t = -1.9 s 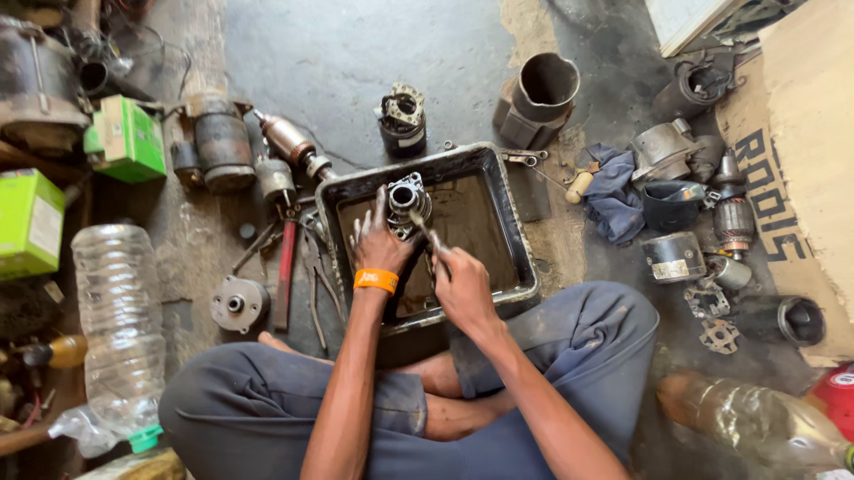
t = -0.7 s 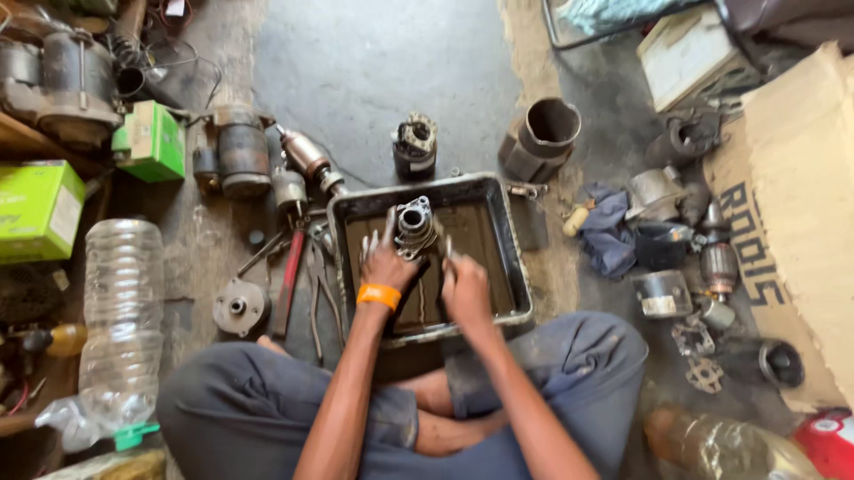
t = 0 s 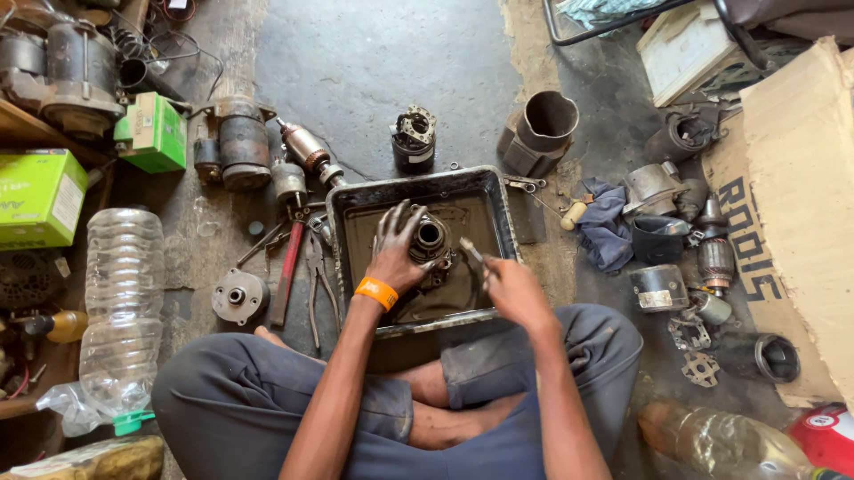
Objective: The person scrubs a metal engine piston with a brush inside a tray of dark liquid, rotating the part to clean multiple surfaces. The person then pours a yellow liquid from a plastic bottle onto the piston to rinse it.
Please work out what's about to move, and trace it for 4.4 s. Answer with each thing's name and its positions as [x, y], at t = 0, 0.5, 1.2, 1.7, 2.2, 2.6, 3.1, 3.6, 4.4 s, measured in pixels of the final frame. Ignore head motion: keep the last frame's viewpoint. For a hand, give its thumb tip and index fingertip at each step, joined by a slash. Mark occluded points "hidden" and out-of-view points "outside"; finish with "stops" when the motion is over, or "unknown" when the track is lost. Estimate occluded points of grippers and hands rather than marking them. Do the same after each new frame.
metal engine part (piston-like housing): [428, 243] [425, 246] [449, 237] [447, 241] [444, 241] [432, 239] [421, 244] [411, 242] [411, 233]
small cleaning brush: [475, 259] [461, 245] [478, 268] [468, 254] [452, 247] [475, 290] [449, 279] [448, 271] [455, 242]
left hand: [441, 264]/[421, 206] [439, 253]/[423, 208] [458, 245]/[446, 207] [460, 252]/[446, 213] [460, 253]/[437, 207] [451, 247]/[428, 211] [413, 216]/[411, 213] [427, 236]/[409, 217] [419, 221]/[396, 203]
right hand: [486, 275]/[480, 261] [484, 266]/[478, 266] [482, 272]/[473, 264] [474, 267]/[469, 255] [473, 252]/[475, 246] [491, 296]/[490, 286] [454, 283]/[449, 276] [470, 282]/[463, 278] [471, 262]/[463, 258]

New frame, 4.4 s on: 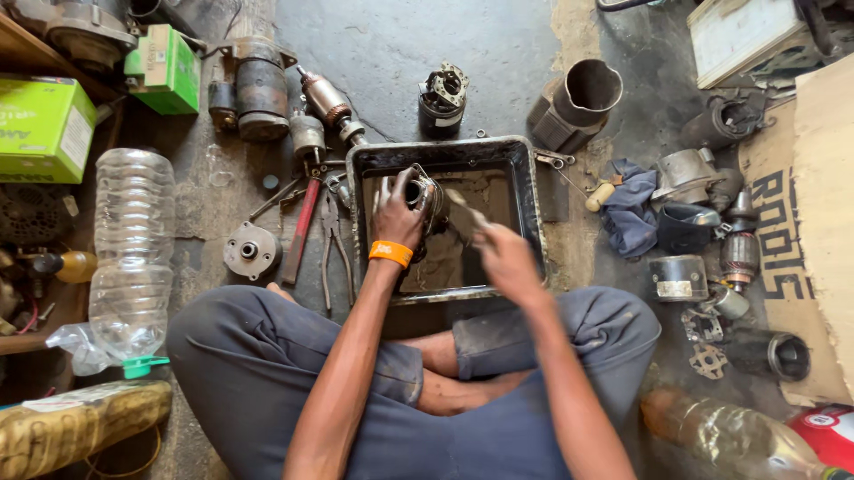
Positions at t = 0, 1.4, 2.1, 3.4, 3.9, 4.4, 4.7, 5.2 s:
metal engine part (piston-like housing): [423, 200] [428, 202] [429, 219] [415, 196] [427, 203] [430, 201] [429, 198] [430, 193]
small cleaning brush: [470, 212] [451, 218] [460, 219] [471, 216] [430, 233] [451, 212] [462, 202] [459, 219]
left hand: [433, 187]/[409, 167] [432, 201]/[419, 178] [434, 223]/[434, 179] [400, 179]/[383, 167] [430, 227]/[407, 163] [434, 230]/[412, 164] [434, 228]/[409, 161] [430, 221]/[407, 158]
right hand: [485, 234]/[477, 229] [461, 247]/[457, 238] [466, 239]/[460, 225] [478, 232]/[476, 225] [445, 245]/[437, 235] [459, 228]/[456, 219] [465, 227]/[462, 222] [468, 234]/[464, 223]

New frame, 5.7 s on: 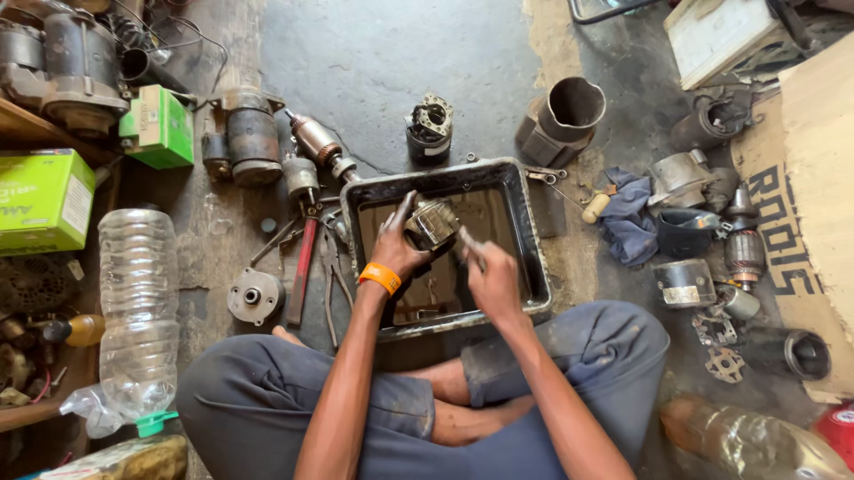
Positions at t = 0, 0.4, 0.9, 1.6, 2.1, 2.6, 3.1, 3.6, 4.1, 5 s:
metal engine part (piston-like housing): [432, 224] [436, 233] [434, 222] [434, 231] [442, 231] [447, 223] [454, 222] [457, 234] [448, 238] [432, 228]
small cleaning brush: [470, 244] [469, 247] [471, 232] [464, 250] [456, 248] [472, 239] [484, 229] [485, 232] [487, 241] [476, 273]
left hand: [440, 248]/[411, 192] [443, 255]/[413, 199] [442, 247]/[409, 190] [447, 250]/[413, 193] [430, 250]/[413, 196] [433, 258]/[422, 201] [435, 261]/[430, 202] [437, 263]/[433, 208] [445, 240]/[419, 220] [434, 241]/[404, 191]
right hand: [471, 257]/[468, 252] [473, 256]/[473, 252] [471, 244]/[471, 235] [467, 254]/[466, 245] [460, 255]/[463, 252] [483, 256]/[480, 249] [491, 250]/[493, 243] [492, 255]/[492, 245] [492, 253]/[492, 243] [496, 289]/[492, 275]

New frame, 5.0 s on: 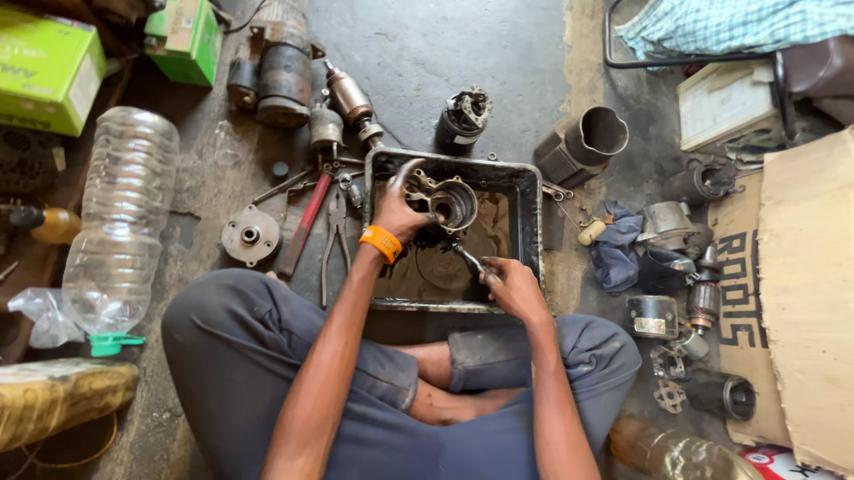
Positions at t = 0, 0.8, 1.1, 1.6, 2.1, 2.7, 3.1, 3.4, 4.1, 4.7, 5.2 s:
metal engine part (piston-like housing): [444, 205] [452, 197] [457, 216] [458, 230] [457, 223] [461, 209] [465, 207] [464, 207] [468, 223] stops
small cleaning brush: [471, 260] [471, 239] [491, 230] [493, 248] [501, 238] [499, 248] [474, 267] [482, 242] [470, 264] [460, 273] [472, 278]
left hand: [443, 218]/[425, 163] [440, 186]/[409, 202] [441, 197]/[406, 215] [448, 212]/[438, 184] [460, 211]/[432, 187] [446, 238]/[450, 190] [464, 206]/[455, 186] [466, 208]/[459, 190] [471, 218]/[466, 205] stops
right hand: [487, 279]/[484, 266] [478, 251]/[477, 250] [494, 245]/[495, 243] [494, 257]/[497, 239] [503, 256]/[508, 236] [507, 262]/[506, 250] [482, 276]/[479, 269] [507, 266]/[499, 254] [480, 268]/[474, 278] [479, 268]/[477, 272] [493, 288]/[482, 276]

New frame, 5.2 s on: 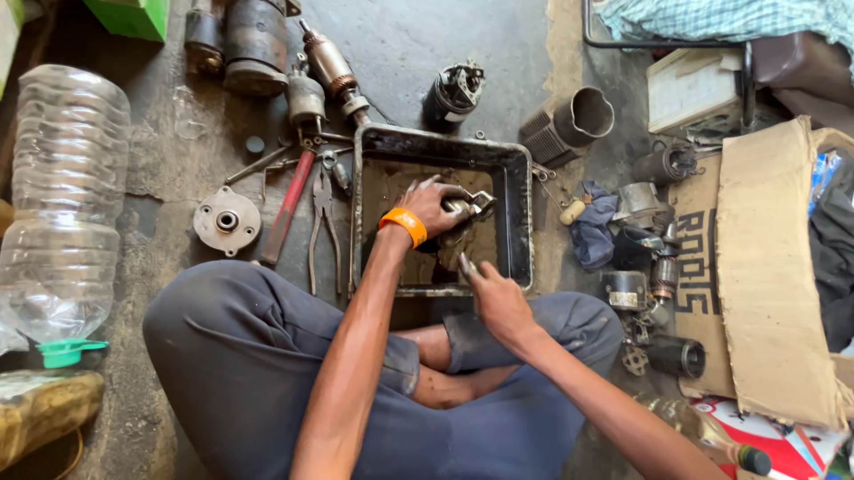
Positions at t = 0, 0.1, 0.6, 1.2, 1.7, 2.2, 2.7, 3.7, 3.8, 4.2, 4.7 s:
metal engine part (piston-like housing): [463, 212] [463, 208] [470, 209] [474, 206] [475, 209] [473, 215] [472, 212] [466, 199] stops
small cleaning brush: [467, 267] [488, 240] [462, 252] [473, 246] [494, 235] [471, 259] [489, 241] [487, 258] [495, 240] [490, 232] [459, 251]
right hand: [487, 276]/[477, 264] [496, 267]/[481, 253] [471, 266]/[466, 261] [485, 255]/[478, 249] [500, 262]/[496, 260] [501, 274]/[485, 259] [499, 267]/[491, 261] [504, 269]/[501, 258] [513, 261]/[504, 240] [497, 254]/[491, 246] [470, 253]/[467, 242]

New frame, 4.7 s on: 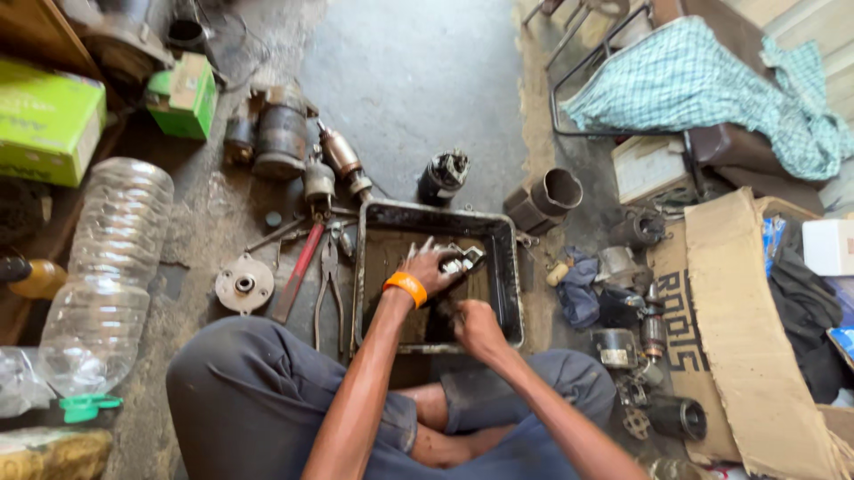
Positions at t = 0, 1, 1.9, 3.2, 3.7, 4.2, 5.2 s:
metal engine part (piston-like housing): [459, 264] [459, 269] [461, 267] [465, 283] [448, 294] [439, 293] [423, 288]
small cleaning brush: [451, 309] [465, 311] [466, 305] [477, 317] [474, 324] [470, 307] [457, 326]
left hand: [466, 269]/[459, 254] [463, 266]/[456, 253] [467, 268]/[461, 254] [471, 290]/[450, 241] [472, 265]/[471, 264] [424, 291]/[427, 255] [420, 305]/[403, 256]
right hand: [461, 311]/[458, 301] [486, 321]/[487, 330] [474, 316]/[470, 312] [485, 331]/[477, 317] [485, 335]/[476, 319] [480, 323]/[475, 312] [469, 328]/[463, 311]

